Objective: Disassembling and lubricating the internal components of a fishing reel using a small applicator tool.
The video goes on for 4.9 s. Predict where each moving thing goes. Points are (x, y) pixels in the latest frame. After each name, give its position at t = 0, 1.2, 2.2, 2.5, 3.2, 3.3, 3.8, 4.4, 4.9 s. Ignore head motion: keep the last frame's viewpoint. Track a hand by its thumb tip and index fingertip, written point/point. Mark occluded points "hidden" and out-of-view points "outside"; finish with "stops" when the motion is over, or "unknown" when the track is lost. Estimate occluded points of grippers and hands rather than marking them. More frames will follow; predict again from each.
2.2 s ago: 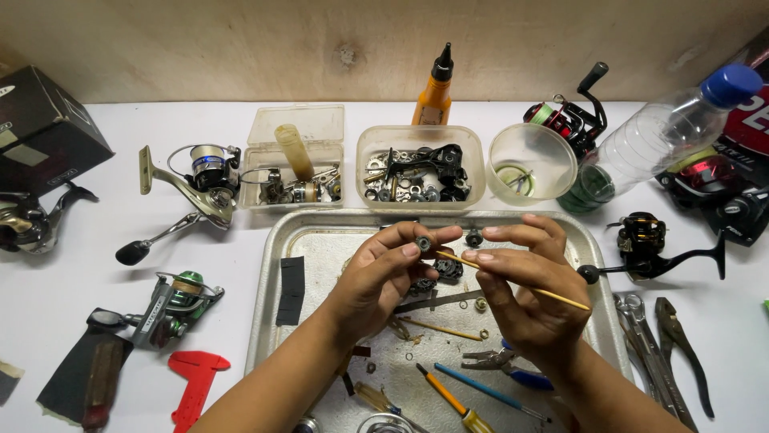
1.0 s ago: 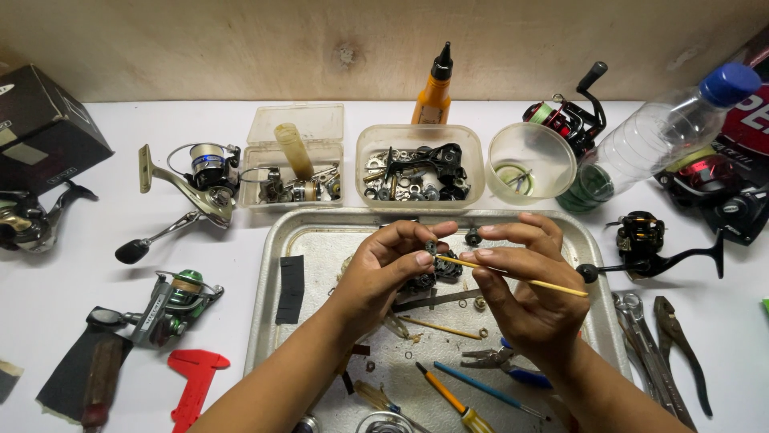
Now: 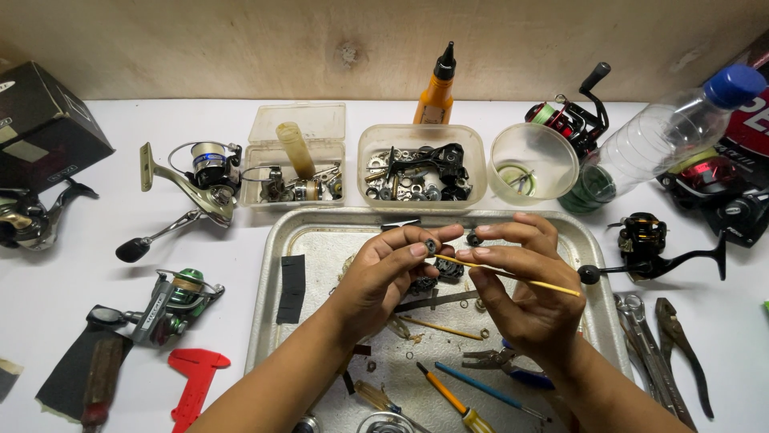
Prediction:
thin yellow applicator stick: (506, 274) (548, 238) (528, 251) (534, 249) (535, 257) (535, 256) (472, 273) (455, 273) (455, 272)
small round metal gear: (430, 247) (434, 239) hidden hidden hidden hidden (422, 279) hidden hidden
left hand: (426, 248)/(435, 249) (433, 248)/(429, 237) (425, 282)/(428, 269) (423, 282)/(420, 272) (434, 279)/(415, 265) (428, 270)/(409, 258) (410, 294)/(406, 268) (410, 302)/(419, 259) (411, 304)/(422, 267)
right hand: (473, 268)/(477, 258) (532, 235)/(526, 217) (503, 247)/(500, 226) (507, 247)/(504, 227) (507, 251)/(504, 232) (507, 251)/(503, 233) (450, 272)/(450, 251) (437, 274)/(434, 252) (439, 271)/(436, 251)

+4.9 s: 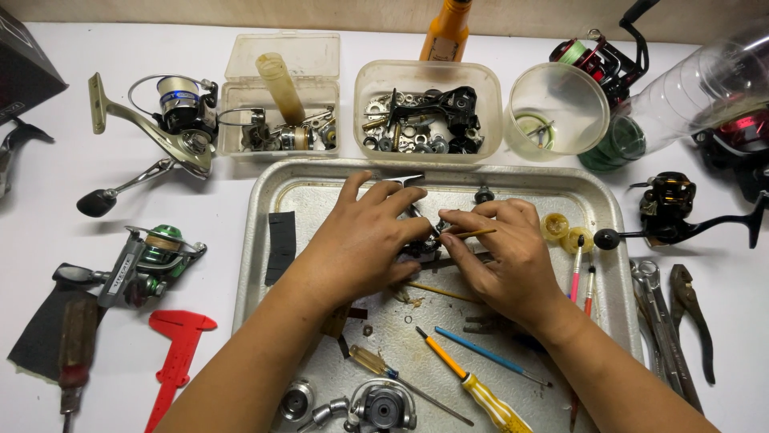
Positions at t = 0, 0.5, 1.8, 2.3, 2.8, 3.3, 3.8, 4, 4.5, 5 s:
thin yellow applicator stick: (464, 235) (470, 232) (491, 202) (492, 203) (491, 204) (491, 205) (527, 228) (515, 236) (527, 239) (498, 239)
left hand: (411, 267)/(425, 228) (416, 267)/(427, 223) (448, 240)/(433, 218) (446, 243)/(439, 221) (442, 239)/(442, 222) (443, 232)/(440, 223) (440, 231)/(434, 223) (442, 233)/(439, 223) (446, 237)/(447, 222) (447, 232)/(440, 222)
right hand: (446, 234)/(443, 211) (451, 231)/(450, 207) (469, 211)/(470, 186) (470, 212)/(471, 188) (468, 211)/(469, 184) (472, 210)/(472, 184) (493, 224)/(502, 198) (484, 230)/(491, 212) (493, 236)/(505, 216) (472, 235)/(474, 231)

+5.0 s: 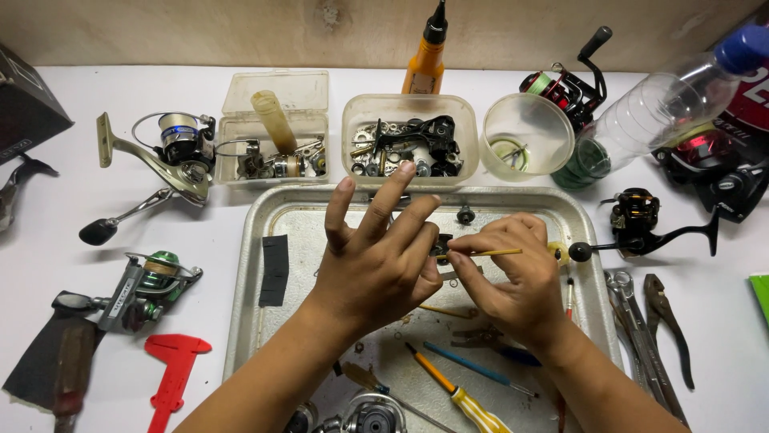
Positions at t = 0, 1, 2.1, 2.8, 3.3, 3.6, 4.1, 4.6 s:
thin yellow applicator stick: (476, 254) (493, 245) (534, 253) (521, 278) (514, 278) stops
left hand: (428, 249)/(421, 240) (442, 260)/(433, 251) (435, 262)/(428, 246) (437, 262)/(433, 252) stops
right hand: (452, 251)/(454, 248) (461, 253)/(458, 257) (499, 254)/(505, 228) (484, 272)/(495, 256) (478, 268)/(487, 252) stops

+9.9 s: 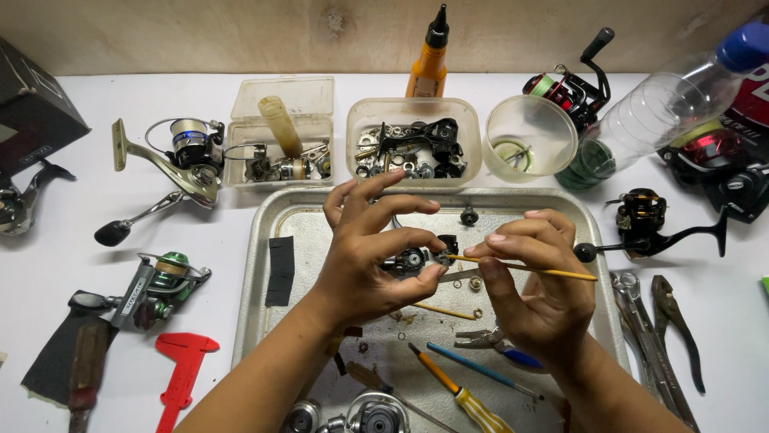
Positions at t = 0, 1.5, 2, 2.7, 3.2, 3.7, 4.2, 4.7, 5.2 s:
thin yellow applicator stick: (520, 267) (527, 268) (526, 267) (513, 279) (512, 284) (509, 285) (502, 290) stops
small metal slider block: (443, 257) (443, 257) (435, 244) (429, 239) stops
left hand: (441, 264)/(439, 254) (441, 265)/(437, 253) (437, 258)/(428, 243) (432, 254)/(423, 238) stops
right hand: (484, 255)/(493, 246) (492, 256)/(503, 247) (493, 259)/(506, 252) (484, 269)/(487, 263) (482, 274)/(480, 272) (482, 274)/(479, 274) (472, 279)/(470, 280) (473, 276)/(472, 275) (471, 279)/(469, 281)

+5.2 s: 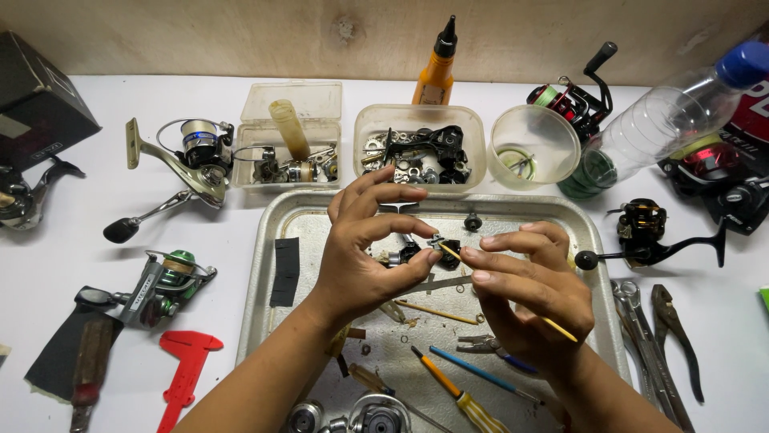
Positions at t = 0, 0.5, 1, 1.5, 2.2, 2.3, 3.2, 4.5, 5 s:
thin yellow applicator stick: (508, 292) (510, 292) (509, 293) (522, 285) (506, 293) (510, 291) (507, 294) (503, 288) (514, 286)
right hand: (477, 282)/(475, 284) (479, 282)/(475, 283) (479, 285)/(478, 285) (493, 277)/(494, 272) (478, 285)/(476, 284) (481, 284)/(480, 284) (480, 285)/(479, 283) (476, 282)/(473, 281) (488, 276)/(486, 276)

